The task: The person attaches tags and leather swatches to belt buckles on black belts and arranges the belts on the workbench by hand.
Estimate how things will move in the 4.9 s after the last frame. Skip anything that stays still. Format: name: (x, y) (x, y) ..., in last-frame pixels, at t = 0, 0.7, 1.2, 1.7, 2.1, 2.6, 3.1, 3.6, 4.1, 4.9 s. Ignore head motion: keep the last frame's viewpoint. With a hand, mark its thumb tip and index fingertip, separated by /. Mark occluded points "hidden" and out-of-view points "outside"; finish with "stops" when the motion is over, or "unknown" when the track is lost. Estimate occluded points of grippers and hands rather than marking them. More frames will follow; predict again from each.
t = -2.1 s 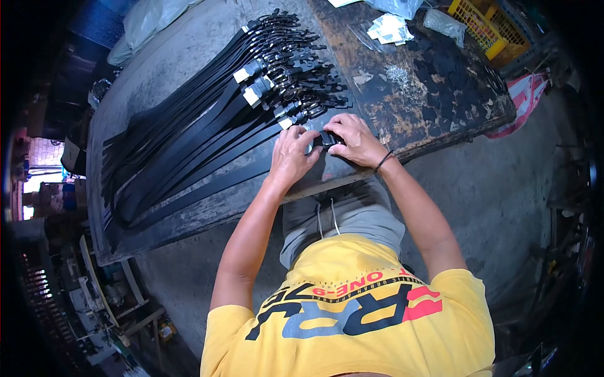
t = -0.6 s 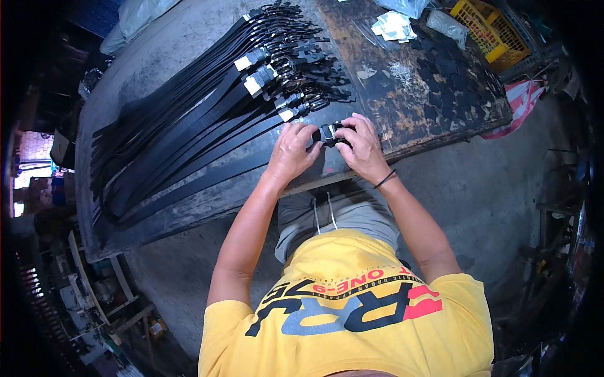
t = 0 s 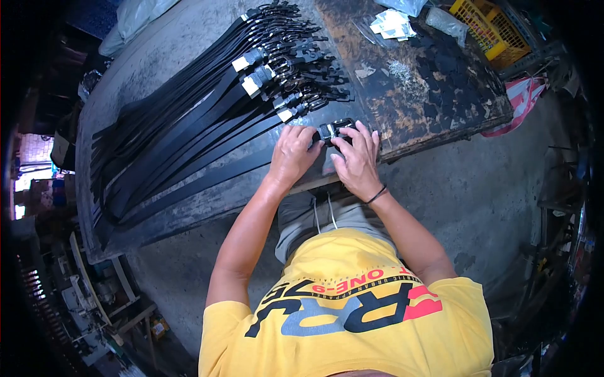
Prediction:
black belt with buckle: (203, 182) (203, 183) (200, 184) (198, 184) (201, 184) (213, 166) (173, 143) (194, 138) hidden hidden
left hand: (319, 144)/(315, 128) (316, 147)/(314, 133) (315, 146)/(315, 136) (314, 147)/(313, 137) (313, 149)/(311, 133) (173, 193)/(161, 167) (81, 238)/(72, 220) (138, 173)/(123, 165) (152, 134)/(143, 114) (178, 78)/(174, 50)
right hand: (336, 158)/(335, 141) (337, 157)/(334, 141) (339, 138)/(335, 124) (338, 143)/(330, 123) (346, 140)/(337, 114) (456, 53)/(445, 30) (328, 39)/(318, 14) (279, 37)/(280, 24) (286, 40)/(284, 32) (266, 0)/outside

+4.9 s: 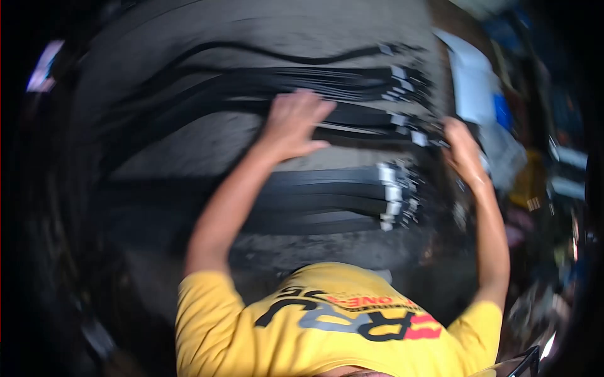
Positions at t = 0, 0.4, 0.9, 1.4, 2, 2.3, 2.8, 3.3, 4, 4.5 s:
black belt with buckle: (274, 107) (254, 102) (274, 97) (302, 152) (278, 231) (288, 231) (287, 235) (281, 240) (283, 228) (276, 227)
left hand: (315, 142)/(328, 104) (246, 114)/(254, 103) (227, 106)/(231, 91) (114, 168)/(112, 155) (74, 225)/(69, 211) (217, 225)/(215, 210) (394, 262)/(395, 246) (400, 259)/(402, 245) (380, 253)/(383, 249) (379, 252)/(382, 249)
right hand: (446, 148)/(443, 129) (475, 148)/(472, 132) (428, 123)/(431, 119) (509, 224)/(506, 224) (413, 267)/(418, 263) (404, 258)/(406, 255) (413, 262)/(412, 258) (475, 236)/(474, 231) (487, 217)/(488, 214) (474, 238)/(478, 232)

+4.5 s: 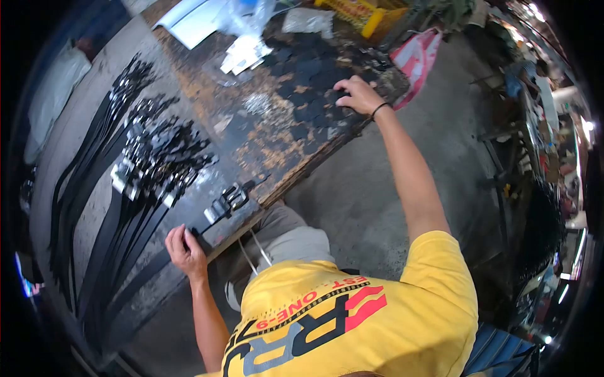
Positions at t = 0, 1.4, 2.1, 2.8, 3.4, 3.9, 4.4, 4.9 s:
black leather swatch: hidden hidden hidden (313, 75) (222, 165) (181, 249) (195, 227) (180, 238)
left hand: (185, 231)/(183, 225) (202, 234)/(188, 218) (189, 223)/(181, 212) (276, 144)/(266, 121) (160, 247)/(158, 245) (187, 245)/(172, 239) (200, 231)/(190, 222) (179, 234)/(178, 231)
right hand: (340, 99)/(340, 89) (288, 185)/(291, 182) (377, 96)/(375, 92) (314, 76)/(309, 69) (232, 156)/(226, 150) (214, 191)/(212, 184) (263, 141)/(261, 135) (256, 61)/(253, 58)

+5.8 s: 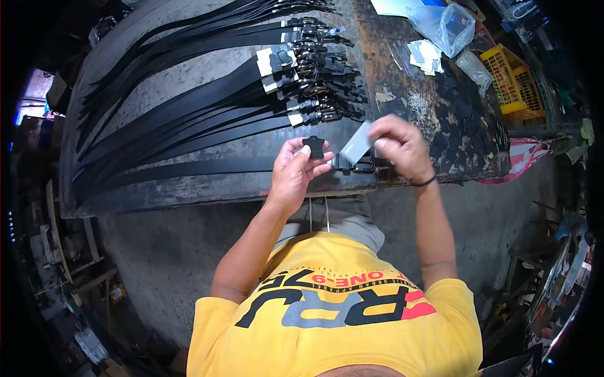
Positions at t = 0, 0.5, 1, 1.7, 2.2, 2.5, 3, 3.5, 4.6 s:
black leather swatch: (314, 147) (324, 166) (315, 171) (342, 142) (389, 146) (354, 164) (330, 168) (324, 170) (322, 168)
white paper tag: (356, 144) (323, 183) (314, 188) (337, 157) (378, 165) (343, 183) (324, 187) (321, 189) (320, 188)
small metal ball chain: hidden hidden (424, 104) (425, 87) (404, 119) (360, 155) (346, 165) (335, 160) (324, 162)
left hand: (309, 146)/(310, 142) (316, 163)/(318, 159) (309, 166)/(314, 168) (339, 136)/(347, 128) (384, 140)/(389, 141) (352, 161)/(358, 162) (328, 167)/(332, 166) (321, 169)/(325, 167) (319, 165)/(325, 165)
right hand: (382, 140)/(375, 134) (337, 163)/(330, 154) (426, 103)/(425, 101) (429, 79)/(428, 80) (413, 104)/(410, 101) (366, 155)/(352, 138) (352, 164)/(352, 166) (339, 157)/(339, 152) (333, 163)/(333, 159)

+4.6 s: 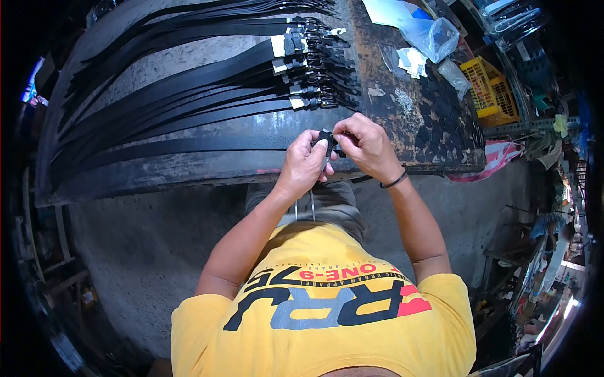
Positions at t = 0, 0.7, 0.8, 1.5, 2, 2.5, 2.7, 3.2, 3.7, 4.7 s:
black belt with buckle: (189, 144) (189, 144) (189, 144) (189, 144) (189, 144) (189, 144) (189, 144) (189, 144) (202, 144) (181, 144)
black leather swatch: (327, 142) (326, 142) (330, 141) (331, 165) (331, 180) (331, 198) (331, 199) (336, 200) (311, 180) (198, 96)
white paper tag: (324, 162) hidden hidden hidden hidden (340, 200) (337, 203) hidden hidden (212, 97)
small metal ball chain: (332, 135) (331, 138) (332, 140) (334, 155) hidden hidden hidden hidden hidden hidden
left hand: (325, 139)/(329, 141) (325, 145)/(326, 139) (324, 147)/(326, 138) (320, 161)/(329, 152) (324, 181)/(328, 173) (328, 199)/(337, 195) (329, 204)/(335, 199) (344, 188)/(339, 185) (331, 156)/(325, 149) (203, 64)/(206, 73)
right hand: (340, 136)/(340, 132) (338, 138)/(338, 131) (339, 141)/(340, 131) (337, 158)/(334, 148) (341, 181)/(338, 178) (346, 206)/(350, 199) (347, 205)/(347, 204) (349, 186)/(352, 184) (351, 155)/(354, 132) (256, 187)/(256, 162)

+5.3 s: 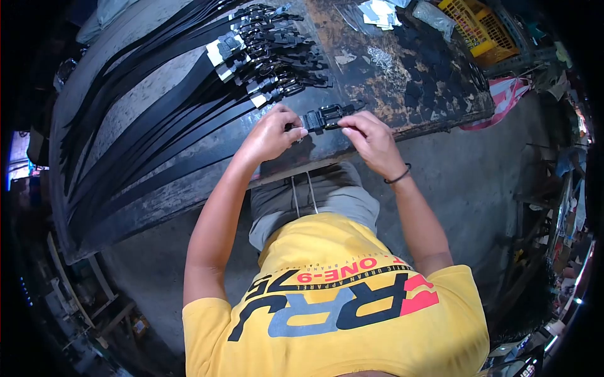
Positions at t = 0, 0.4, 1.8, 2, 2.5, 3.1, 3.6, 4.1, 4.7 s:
black belt with buckle: (193, 164) (193, 164) (189, 166) (187, 167) (189, 166) (186, 166) (177, 170) stops
black leather swatch: (288, 127) hidden (302, 143) (301, 143) (304, 144) (306, 143) (302, 147) (297, 149) (295, 148)
white paper tag: (260, 147) (312, 144) (310, 143) (310, 143) (313, 142) (313, 141) (308, 144) (308, 144) (288, 157)
left hand: (305, 131)/(298, 132) (311, 134)/(306, 137) (312, 125)/(313, 127) (312, 125)/(312, 125) (314, 123)/(314, 125) (312, 124)/(313, 124) (305, 125)/(306, 123) (305, 125)/(301, 118) (300, 123)/(299, 123)
right hand: (348, 130)/(346, 123) (315, 133)/(309, 124) (330, 125)/(323, 119) (327, 122)/(321, 117) (325, 125)/(324, 121) (328, 122)/(323, 116) (315, 127)/(311, 120) (311, 131)/(300, 130) (310, 124)/(304, 127)

